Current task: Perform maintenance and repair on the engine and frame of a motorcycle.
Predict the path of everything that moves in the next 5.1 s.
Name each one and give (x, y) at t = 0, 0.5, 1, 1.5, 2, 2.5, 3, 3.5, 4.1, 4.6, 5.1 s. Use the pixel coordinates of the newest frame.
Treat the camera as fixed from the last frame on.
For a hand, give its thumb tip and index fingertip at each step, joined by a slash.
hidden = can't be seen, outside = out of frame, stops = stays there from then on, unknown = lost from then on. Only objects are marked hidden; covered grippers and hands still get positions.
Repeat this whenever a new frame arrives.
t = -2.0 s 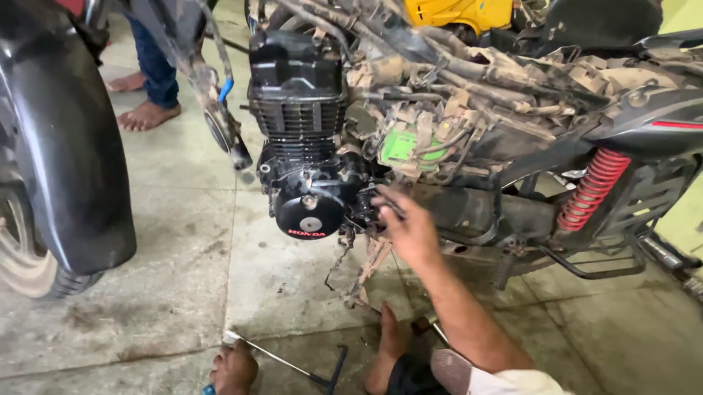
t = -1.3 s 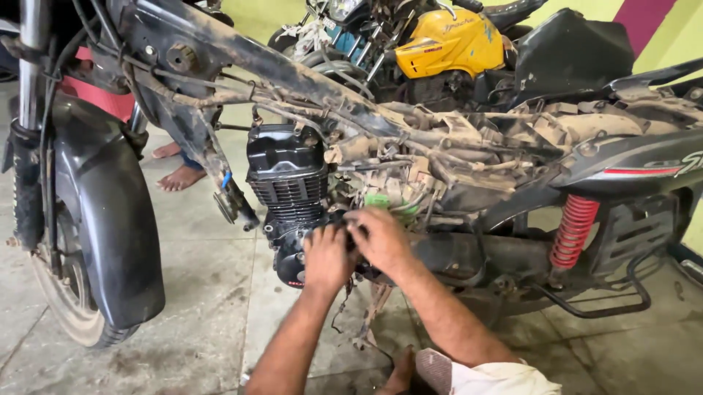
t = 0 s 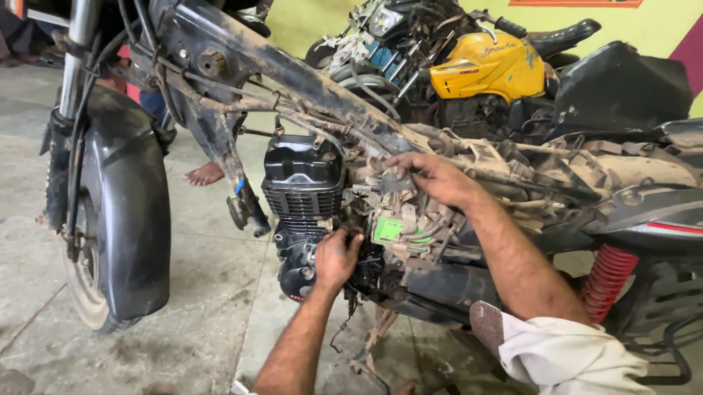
dusty wiring harness with rubber boot and connectors: (393, 181) (380, 174) (378, 179) (370, 181) (368, 160) (363, 171) (360, 173) (361, 189) (356, 197) (355, 176) (356, 173)
short grey rubber hose: hidden hidden hidden hidden hidden hidden (362, 187) (375, 188) stops
left hand: (361, 237)/(357, 231) (361, 239)/(362, 226) (354, 212)/(347, 188) (368, 194)/(364, 165) (357, 161)/(361, 143) (355, 184)/(346, 172) (352, 178)/(353, 163) (361, 201)/(355, 195) (364, 204)/(348, 194) (334, 172)/(332, 174) (343, 165)/(331, 167)
right hand: (410, 179)/(398, 174) (394, 192)/(384, 153) (395, 191)/(385, 158) (385, 186)/(383, 140) (396, 176)/(393, 145) (390, 190)/(377, 173) (376, 196)/(381, 176) stops

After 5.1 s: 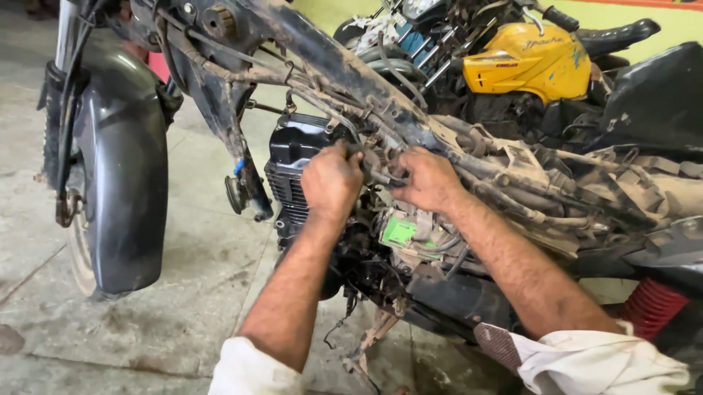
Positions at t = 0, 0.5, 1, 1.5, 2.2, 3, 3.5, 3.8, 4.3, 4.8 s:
dusty wiring harness with rubber boot and connectors: (373, 165) (383, 155) (405, 157) (392, 161) (398, 167) (387, 161) (390, 161) (386, 165) (386, 168) (391, 185)
left hand: (360, 155)/(347, 155) (380, 142)/(373, 139) (402, 166)/(384, 157) (398, 144)/(370, 108) (403, 183)/(394, 151) (388, 171)/(388, 146) (384, 168)/(393, 144) (381, 172)/(387, 134) (384, 174)/(385, 162) (370, 208)/(381, 191)
right hand: (395, 196)/(396, 171) (411, 174)/(411, 138) (417, 175)/(405, 137) (395, 185)/(409, 137) (420, 179)/(406, 146) (418, 171)/(400, 146) (418, 173)/(403, 160) (400, 173)/(394, 156) (404, 173)/(394, 165) (404, 189)/(397, 165)

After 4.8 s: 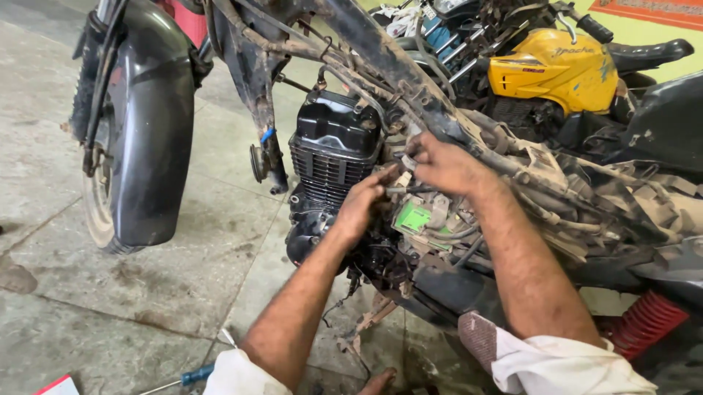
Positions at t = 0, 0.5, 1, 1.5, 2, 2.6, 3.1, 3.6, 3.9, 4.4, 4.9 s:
dusty wiring harness with rubber boot and connectors: (403, 167) (394, 178) (395, 180) (396, 178) (400, 182) stops
black engine cable with plastic plugs: hidden hidden hidden (375, 240) (365, 222) (376, 197) (386, 197) (394, 194) stops
left hand: (381, 187)/(393, 172) (394, 190)/(394, 176) (386, 191)/(390, 172) (373, 248)/(381, 227) (378, 228)/(391, 226) (384, 202)/(372, 185) (388, 202)/(380, 193) (389, 201)/(386, 190) (390, 195)/(385, 184) (392, 199)/(393, 189) (395, 199)/(389, 178)
right hand: (416, 171)/(412, 149) (409, 191)/(406, 170) (413, 188)/(405, 164) (409, 184)/(405, 162) (417, 184)/(409, 164) stops

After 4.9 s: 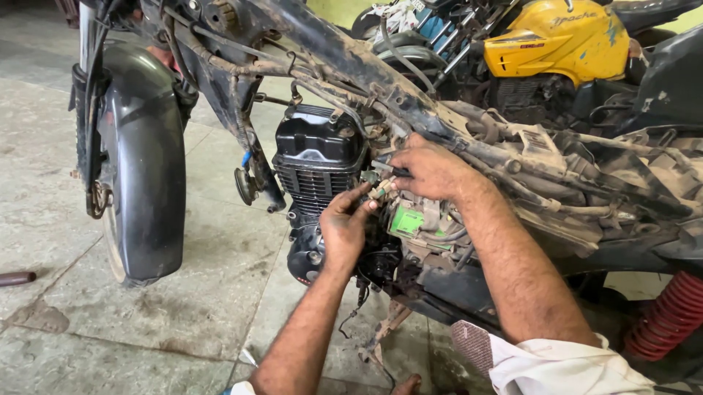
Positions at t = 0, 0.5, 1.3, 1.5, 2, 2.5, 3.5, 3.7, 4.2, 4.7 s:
left hand: (377, 205)/(368, 185) (373, 201)/(366, 190) (377, 199)/(371, 185) (377, 201)/(373, 184) (375, 195)/(374, 180) (385, 209)/(368, 182) (370, 201)/(367, 184) (372, 197)/(365, 175) (368, 183)/(372, 172) (384, 182)/(376, 171)

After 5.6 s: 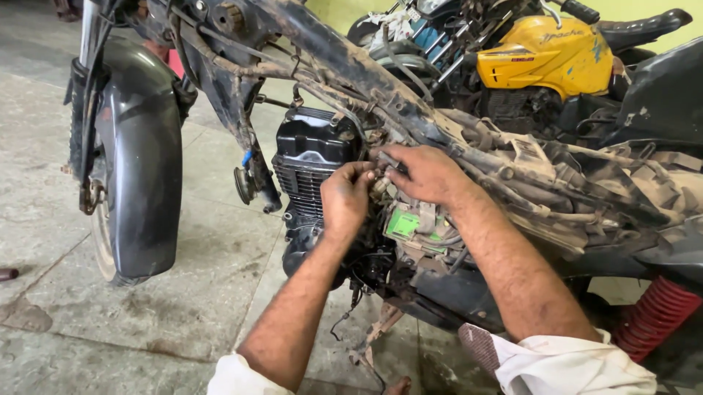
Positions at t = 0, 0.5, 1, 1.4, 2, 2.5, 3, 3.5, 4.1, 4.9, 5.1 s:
black engine cable with plastic plugs: (372, 203) (372, 203) (362, 198) (358, 201) (362, 197) (362, 192) (361, 191) (359, 190) (360, 188) (361, 193) (361, 195)
left hand: (372, 172)/(373, 166) (337, 186)/(338, 173) (362, 195)/(363, 191) (353, 197)/(349, 191) (361, 193)/(361, 184) (358, 193)/(360, 182) (358, 191)/(360, 181) (357, 192)/(360, 180) (361, 184)/(360, 181) stops

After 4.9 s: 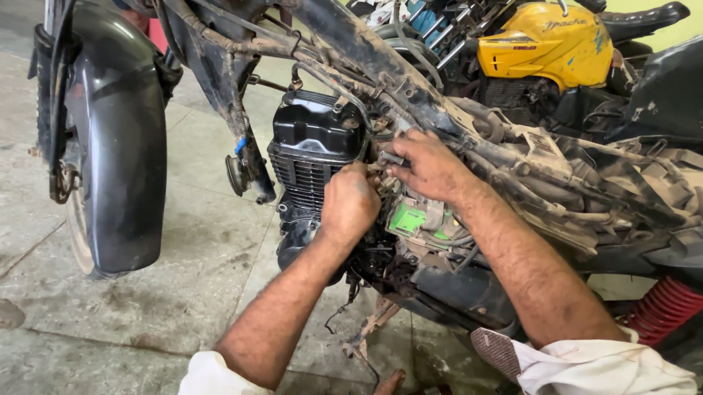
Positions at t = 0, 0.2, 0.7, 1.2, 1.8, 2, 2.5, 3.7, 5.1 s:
short grey rubber hose: (392, 158) (392, 158) (396, 152) (400, 144) (398, 144) (399, 144) (403, 143) (407, 134) (407, 140)
thin black wire: (335, 313) (335, 313) (335, 313) (335, 313) (335, 313) (335, 313) (335, 313) (335, 313) (324, 297)
left hand: (368, 180)/(364, 180) (371, 180)/(366, 177) (373, 189)/(376, 183) (372, 194)/(372, 179) (363, 193)/(363, 181) (387, 202)/(376, 185) (382, 192)/(388, 187) (367, 165)/(369, 159) (320, 312)/(324, 300)
right hand: (390, 173)/(388, 153) (391, 172)/(385, 149) (392, 168)/(387, 150) (402, 162)/(388, 153) (402, 161)/(386, 144) (401, 162)/(384, 143) (403, 160)/(387, 142) (404, 152)/(394, 138) (407, 158)/(407, 139)

